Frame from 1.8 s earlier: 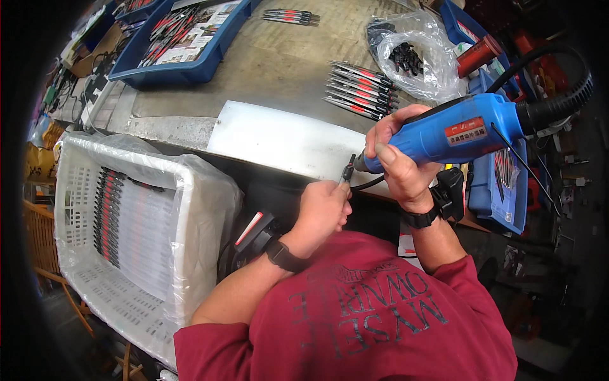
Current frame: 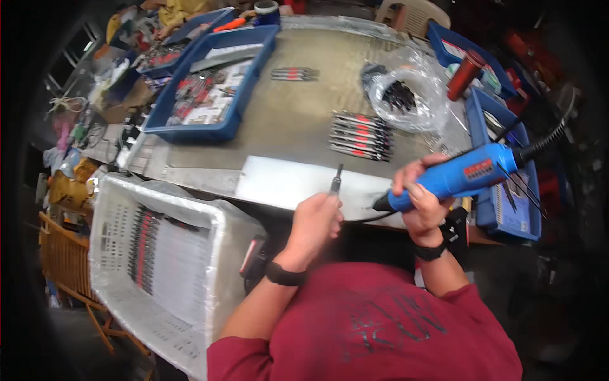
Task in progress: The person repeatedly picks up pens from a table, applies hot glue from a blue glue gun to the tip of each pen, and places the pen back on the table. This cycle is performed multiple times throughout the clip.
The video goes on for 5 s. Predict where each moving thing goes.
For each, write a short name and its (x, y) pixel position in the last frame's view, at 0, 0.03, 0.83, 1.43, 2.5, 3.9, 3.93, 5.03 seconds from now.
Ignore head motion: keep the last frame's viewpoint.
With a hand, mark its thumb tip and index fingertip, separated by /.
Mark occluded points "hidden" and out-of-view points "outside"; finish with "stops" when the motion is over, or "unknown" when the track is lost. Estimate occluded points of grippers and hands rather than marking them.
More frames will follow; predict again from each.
blue electric tool with black cord: (455, 177) (456, 178) (463, 188) (465, 190) (464, 190) (461, 178) stops
silver and red pen: (334, 190) (334, 186) (336, 137) (358, 118) (362, 119) hidden hidden hidden
silver and red pen: (294, 78) (294, 78) (294, 78) (294, 78) (294, 78) (294, 78) (294, 78) (307, 90)
left hand: (337, 199)/(341, 211) (335, 194)/(338, 206) (341, 141)/(338, 132) (343, 130)/(342, 126) (362, 135)/(371, 125) (289, 87)/(293, 77) (289, 87)/(293, 77) (304, 97)/(299, 94)
right hand: (406, 186)/(425, 154) (411, 187)/(430, 155) (430, 195)/(443, 167) (433, 197)/(440, 170) (432, 198)/(441, 172) (434, 187)/(438, 163) stops

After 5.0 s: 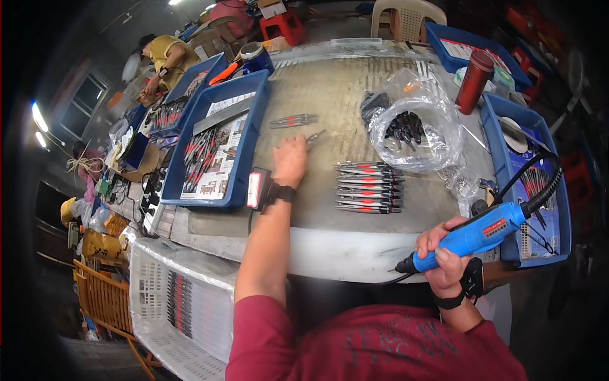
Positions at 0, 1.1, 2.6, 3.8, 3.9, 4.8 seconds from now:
blue electric tool with black cord: (473, 237) (469, 246) (433, 254) (420, 245) (425, 246) (418, 243)
silver and red pen: (307, 142) (358, 280) (355, 280) (355, 281) (355, 281) hidden
left hand: (308, 147)/(302, 144) (360, 281)/(364, 288) (367, 278)/(371, 288) stops
right hand: (439, 253)/(451, 219) (428, 256)/(443, 220) (387, 271)/(404, 223) (366, 269)/(373, 226) (368, 268)/(374, 227) (367, 266)/(378, 225)

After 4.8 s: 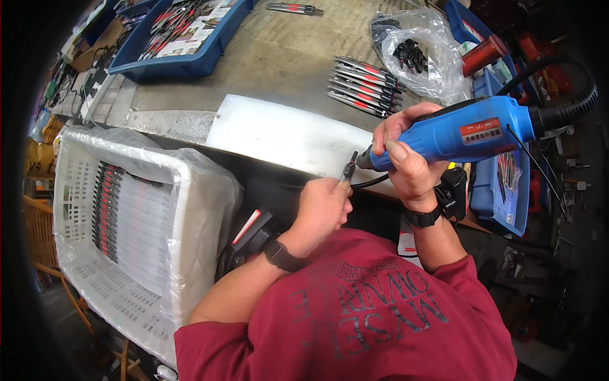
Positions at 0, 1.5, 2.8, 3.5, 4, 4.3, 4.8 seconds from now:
blue electric tool with black cord: (455, 132) (485, 165) (485, 173) (481, 157) (478, 154) (481, 159) (481, 165)
silver and red pen: hidden (334, 112) (363, 68) hidden hidden hidden hidden
silver and red pen: (294, 10) (294, 10) (294, 10) (297, 13) (295, 23) (294, 32) (352, 114)
right hand: (387, 148)/(409, 105) (442, 161)/(461, 133) (452, 174)/(464, 144) (453, 161)/(458, 137) (450, 159)/(455, 135) (452, 164)/(459, 138) (448, 162)/(463, 137)

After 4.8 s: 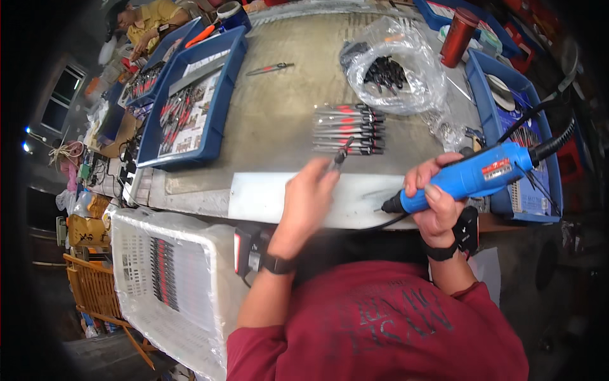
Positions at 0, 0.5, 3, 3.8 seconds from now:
blue electric tool with black cord: (468, 177) (463, 180) (423, 185) (410, 169)
silver and red pen: (333, 165) (340, 220) hidden (342, 223)
left hand: (331, 171)/(327, 164) (343, 225)/(346, 238) unknown
right hand: (426, 188)/(442, 152) (414, 192)/(430, 153) (365, 206)/(373, 163) (349, 203)/(354, 160)

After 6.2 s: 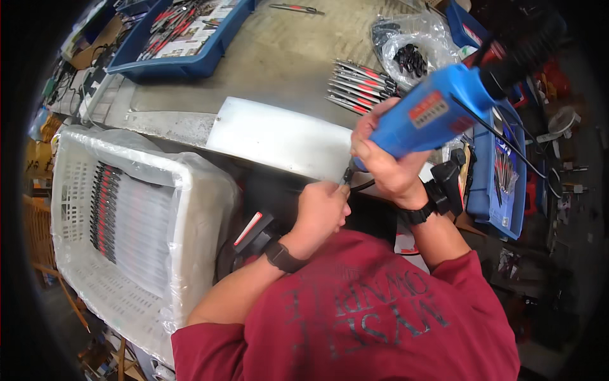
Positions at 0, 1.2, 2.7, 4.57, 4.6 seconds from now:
blue electric tool with black cord: (425, 114) (485, 180) (483, 174) (474, 162) (474, 162)
silver and red pen: (344, 183) (369, 70) (367, 71) hidden hidden
left hand: (346, 186)/(347, 204) (367, 87)/(367, 82) (364, 91)/(375, 83) (291, 21)/(288, 17) (291, 22)/(288, 18)
right hand: (356, 141)/(376, 98) (453, 182)/(465, 152) (449, 178)/(462, 149) (446, 168)/(453, 144) (446, 168)/(452, 144)

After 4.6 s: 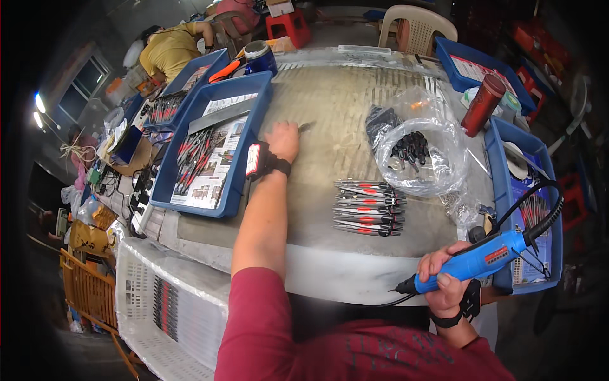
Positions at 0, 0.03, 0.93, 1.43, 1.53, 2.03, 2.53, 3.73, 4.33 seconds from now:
blue electric tool with black cord: (474, 261) (474, 262) (478, 272) (473, 275) (471, 276) (469, 278) (470, 277) (444, 287) (432, 284)
silver and red pen: (295, 131) (296, 131) (362, 293) (354, 305) (353, 306) (348, 312) (346, 310) (349, 305) hidden
left hand: (296, 135)/(293, 131) (296, 135)/(293, 132) (360, 288)/(366, 290) (355, 299)/(361, 304) (355, 299)/(361, 305) (344, 289)/(359, 305) (344, 289)/(356, 304) (357, 296)/(362, 306) unknown
right hand: (440, 279)/(453, 246) (440, 279)/(452, 246) (442, 282)/(460, 247) (431, 282)/(454, 248) (430, 282)/(453, 248) (431, 285)/(454, 248) (429, 284)/(457, 245) (393, 299)/(414, 255) (381, 297)/(404, 253)

